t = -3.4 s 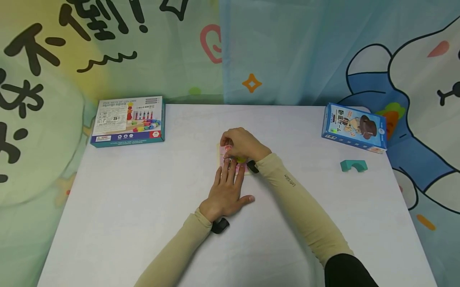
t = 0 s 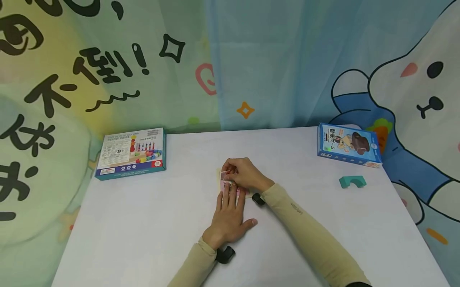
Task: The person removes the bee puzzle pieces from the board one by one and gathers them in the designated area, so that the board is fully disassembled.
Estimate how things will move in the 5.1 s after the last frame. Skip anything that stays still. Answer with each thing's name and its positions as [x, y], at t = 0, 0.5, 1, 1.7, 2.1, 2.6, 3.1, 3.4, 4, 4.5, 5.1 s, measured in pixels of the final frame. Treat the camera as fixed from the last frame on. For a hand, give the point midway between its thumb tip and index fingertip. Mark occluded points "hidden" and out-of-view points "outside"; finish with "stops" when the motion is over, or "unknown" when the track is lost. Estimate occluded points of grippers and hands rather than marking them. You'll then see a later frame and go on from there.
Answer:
pink corner puzzle piece with red mark: [225, 174] [239, 163] [263, 157] stops
right hand: [230, 173] [246, 162] [268, 156] [268, 157] [268, 159] [268, 160] [265, 157] [252, 158] [234, 172] stops

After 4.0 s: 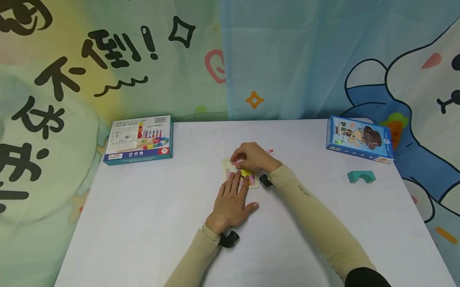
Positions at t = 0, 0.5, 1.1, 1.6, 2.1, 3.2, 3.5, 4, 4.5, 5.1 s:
pink edge puzzle piece with red tab: [236, 163] [238, 163] [239, 163] [243, 156] [267, 142] [283, 152] stops
right hand: [240, 164] [241, 165] [241, 164] [246, 158] [270, 141] [291, 151] [292, 153] [291, 153] [289, 153] [277, 148]

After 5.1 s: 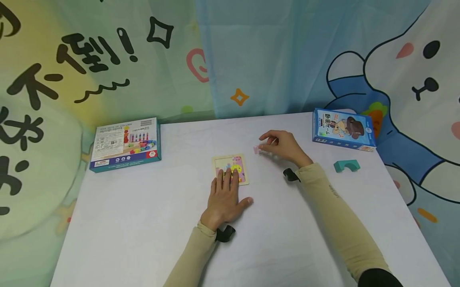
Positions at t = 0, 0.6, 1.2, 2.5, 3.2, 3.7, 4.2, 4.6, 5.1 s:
right hand: [265, 144] [243, 159] stops

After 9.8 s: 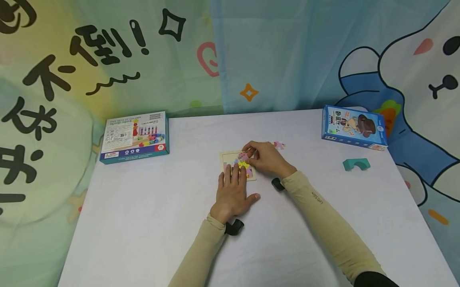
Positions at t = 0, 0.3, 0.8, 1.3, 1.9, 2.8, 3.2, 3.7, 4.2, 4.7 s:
pink corner puzzle piece with yellow tab: [244, 156] [244, 156] [253, 152] [294, 139] [294, 145] stops
right hand: [250, 155] [250, 155] [259, 151] [298, 137] [300, 143] stops

